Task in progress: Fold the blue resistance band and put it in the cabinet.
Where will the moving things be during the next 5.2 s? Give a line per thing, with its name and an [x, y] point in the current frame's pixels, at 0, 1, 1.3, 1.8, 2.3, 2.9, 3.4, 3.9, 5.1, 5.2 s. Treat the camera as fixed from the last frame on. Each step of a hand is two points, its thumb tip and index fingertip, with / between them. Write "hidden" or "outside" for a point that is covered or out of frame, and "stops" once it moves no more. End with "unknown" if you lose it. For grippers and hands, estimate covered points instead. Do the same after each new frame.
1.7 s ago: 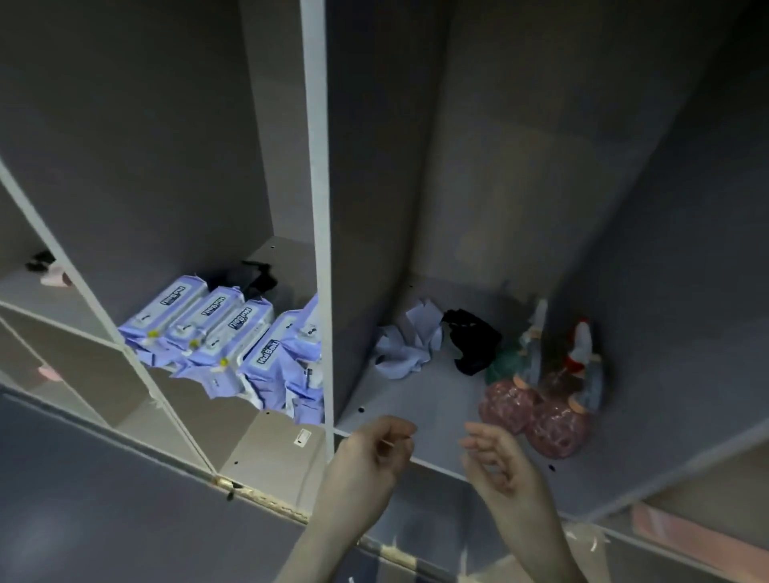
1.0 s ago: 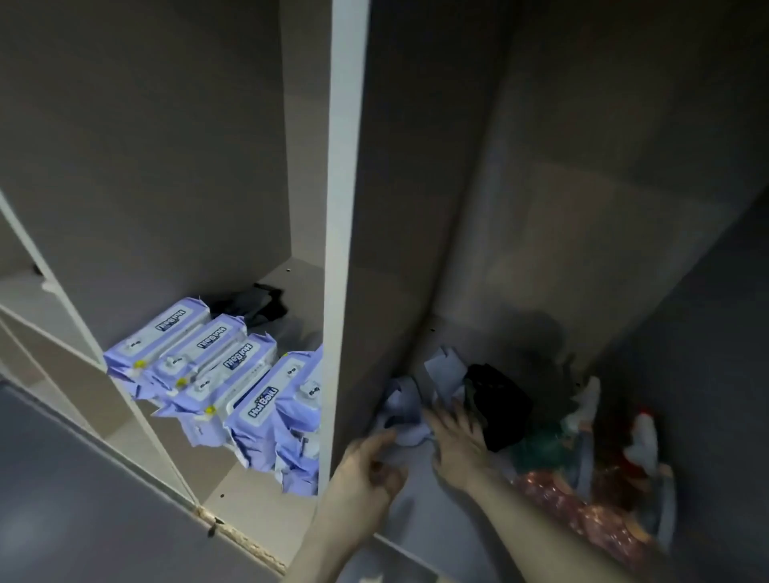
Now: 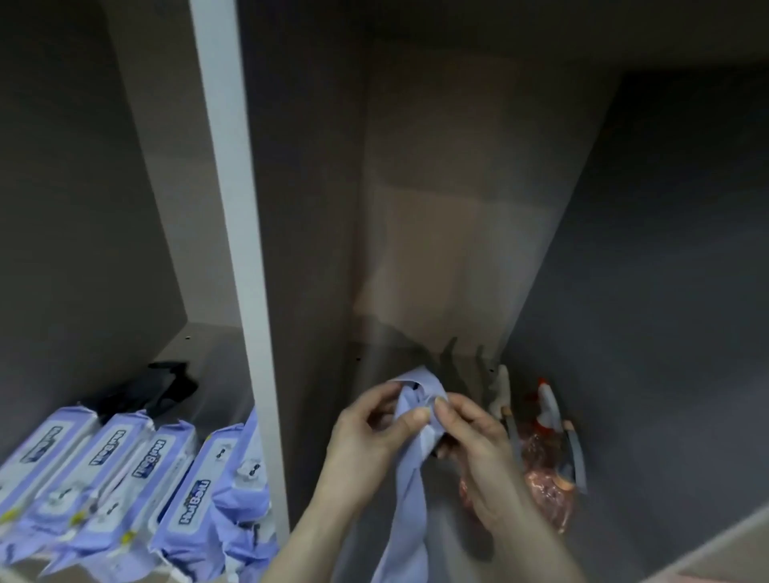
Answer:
blue resistance band: [416, 439] [454, 375] [451, 364] [459, 378] [444, 392] [447, 424] [460, 421] [466, 435] [460, 417] [464, 422]
left hand: [420, 413]/[419, 394] [465, 380]/[448, 357] [457, 356]/[455, 335] [452, 363]/[461, 334] [429, 345]/[434, 362] [444, 364]/[458, 387] [472, 406]/[435, 367] [446, 410]/[439, 425] [426, 355]/[445, 385] [440, 356]/[441, 388]
right hand: [427, 404]/[419, 406] [465, 376]/[461, 371] [472, 361]/[506, 350] [501, 343]/[503, 351] [483, 367]/[495, 371] [477, 390]/[472, 409] [480, 393]/[479, 420] [486, 415]/[489, 430] [515, 423]/[480, 409] [490, 431]/[497, 424]

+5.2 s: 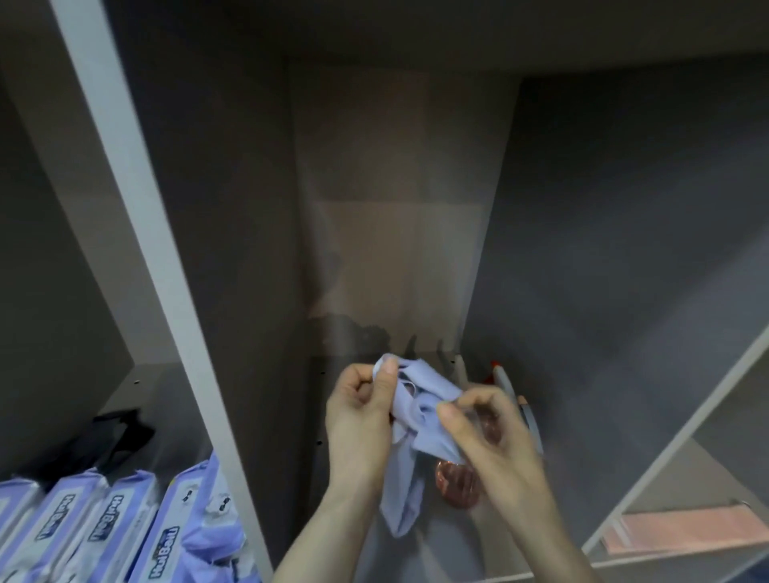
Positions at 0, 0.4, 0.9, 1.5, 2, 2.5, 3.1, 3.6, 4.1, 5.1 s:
blue resistance band: [418, 415] [405, 419] [422, 381] [451, 377] [412, 366] [412, 363] [436, 410] [389, 431] [427, 465] [420, 413]
blue resistance band: hidden hidden hidden hidden hidden hidden hidden hidden [340, 486] [375, 418]
left hand: [388, 357]/[394, 386] [382, 353]/[390, 380] [352, 348]/[358, 366] [336, 369]/[331, 376] [378, 357]/[389, 337] [407, 371]/[405, 372] [403, 377]/[406, 367] [364, 358]/[365, 385] [365, 361]/[371, 367] [366, 336]/[367, 297]
right hand: [437, 417]/[448, 411] [414, 402]/[419, 377] [509, 369]/[505, 376] [592, 296]/[592, 298] [455, 341]/[464, 303] [439, 341]/[429, 292] [424, 372]/[414, 353] [427, 431]/[420, 396] [458, 359]/[429, 369] [388, 373]/[389, 352]

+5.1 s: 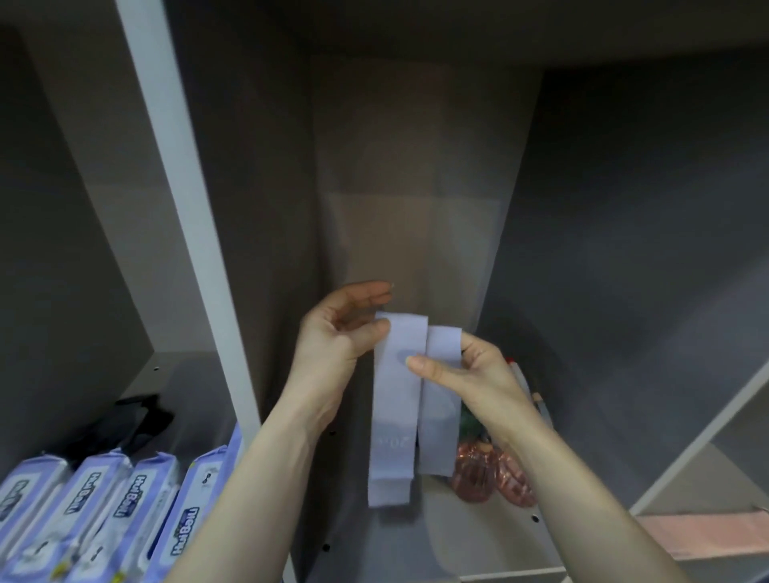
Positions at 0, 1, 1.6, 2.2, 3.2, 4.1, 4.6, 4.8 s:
blue resistance band: [440, 403] [498, 351] [489, 356] [476, 372] [391, 412] [415, 410] [388, 410] [414, 369]
blue resistance band: [395, 406] [466, 318] [457, 330] [410, 370] [419, 436] [438, 445] hidden hidden
left hand: [387, 325]/[390, 287] [414, 370]/[412, 368] [424, 382]/[423, 382] [406, 326]/[401, 335] [404, 324]/[409, 324] [410, 337]/[399, 313] [404, 335]/[401, 340] [424, 383]/[433, 362]
right hand: [410, 363]/[410, 343] [493, 264]/[505, 265] [486, 251]/[496, 250] [477, 283]/[462, 282] [428, 323]/[410, 318] [426, 334]/[413, 330] [415, 332]/[403, 354] [406, 336]/[407, 353]

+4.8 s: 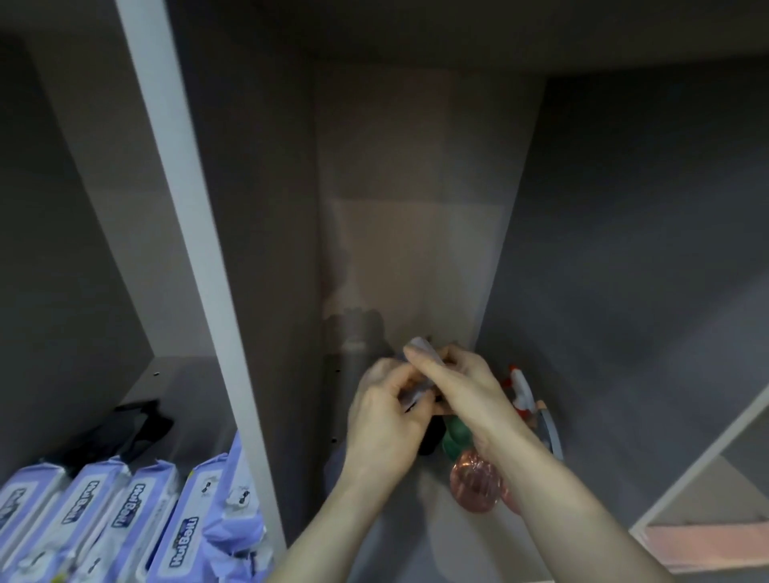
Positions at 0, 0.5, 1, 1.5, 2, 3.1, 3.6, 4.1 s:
blue resistance band: [417, 379] [427, 428] [436, 413] [459, 441] [568, 483] outside [705, 490] [664, 505]
left hand: [428, 393]/[436, 371] [441, 379]/[445, 384] [465, 423]/[469, 408] [434, 527]/[440, 513] [439, 467]/[440, 472] [710, 500]/[715, 510] [621, 470]/[603, 467] [585, 496]/[567, 490]
right hand: [410, 345]/[410, 362] [427, 329]/[429, 342] [425, 354]/[420, 356] [552, 332]/[550, 346] [759, 458]/[746, 470] outside outside [738, 494]/[739, 497]

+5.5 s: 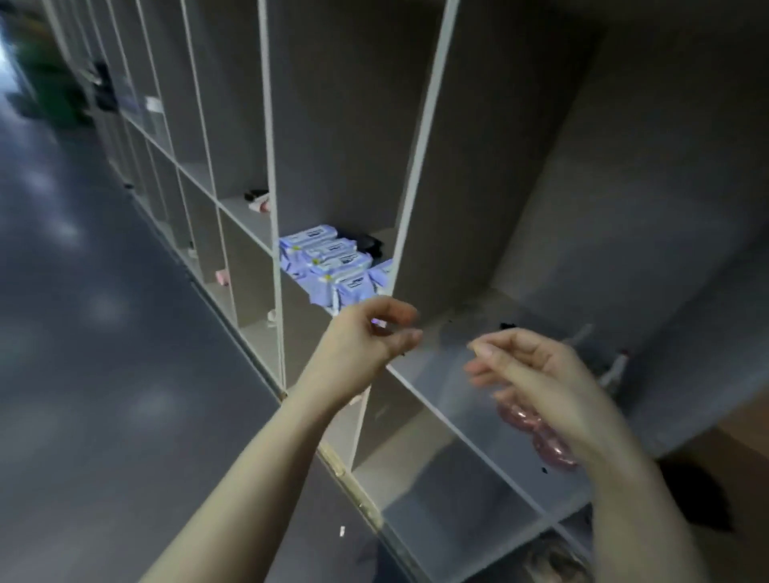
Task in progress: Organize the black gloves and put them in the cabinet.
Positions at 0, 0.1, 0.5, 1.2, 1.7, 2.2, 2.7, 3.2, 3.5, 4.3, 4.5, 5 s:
pink resistance band: [261, 204] [261, 204] [261, 204] [261, 204] [261, 204] [263, 201] [277, 177] [261, 109] [252, 107] [216, 169] [228, 194] [265, 251]
blue resistance band: hidden hidden hidden [294, 207] [294, 207] [289, 200] [296, 194] [255, 160] [252, 152] [211, 212] [224, 249] [262, 308]
left hand: [423, 336]/[421, 323] [353, 312]/[352, 299] [273, 240]/[273, 230] [210, 152]/[210, 146] [198, 151]/[199, 148] [223, 152]/[225, 150] [249, 145]/[254, 144] [253, 115]/[265, 111] [250, 109]/[246, 116] [237, 139]/[233, 158] [261, 161]/[257, 190] [290, 238]/[287, 222]
right hand: [477, 350]/[472, 355] [417, 331]/[413, 335] [319, 257]/[319, 263] [225, 165]/[225, 170] [218, 162]/[218, 165] [267, 192]/[276, 191] [288, 176]/[281, 167] [247, 118]/[257, 111] [230, 108]/[241, 110] [203, 147]/[189, 146] [190, 183]/[173, 187] [238, 243]/[254, 216]

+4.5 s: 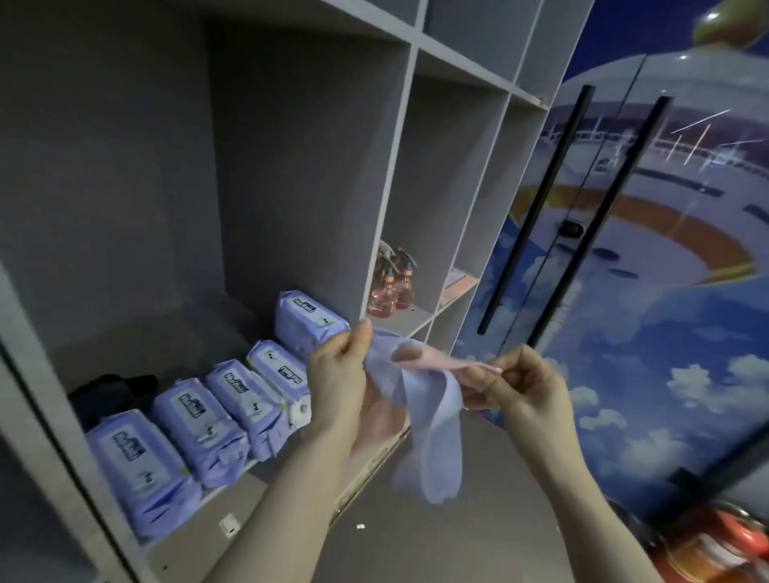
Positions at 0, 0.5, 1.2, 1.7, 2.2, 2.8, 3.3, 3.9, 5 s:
pink resistance band: [415, 367] [490, 321] [502, 247] [565, 245] [608, 232] [554, 210] [516, 202] [490, 202] [486, 201]
blue resistance band: [427, 415] [473, 372] [481, 280] [511, 272] [508, 240] [511, 243] [491, 231] [465, 218] [472, 229]
left hand: [369, 315]/[376, 349] [470, 305]/[487, 289] [487, 227]/[483, 237] [497, 227]/[497, 227] [531, 218]/[524, 200] [540, 207]/[531, 197] [517, 205]/[512, 197] [484, 178]/[472, 172] [483, 185]/[476, 171]
right hand: [471, 368]/[491, 380] [521, 316]/[513, 294] [526, 247]/[519, 247] [610, 239]/[601, 237] [640, 213]/[624, 215] [567, 181]/[561, 186] [527, 172]/[521, 177] [490, 185]/[485, 185] [489, 187]/[489, 193]

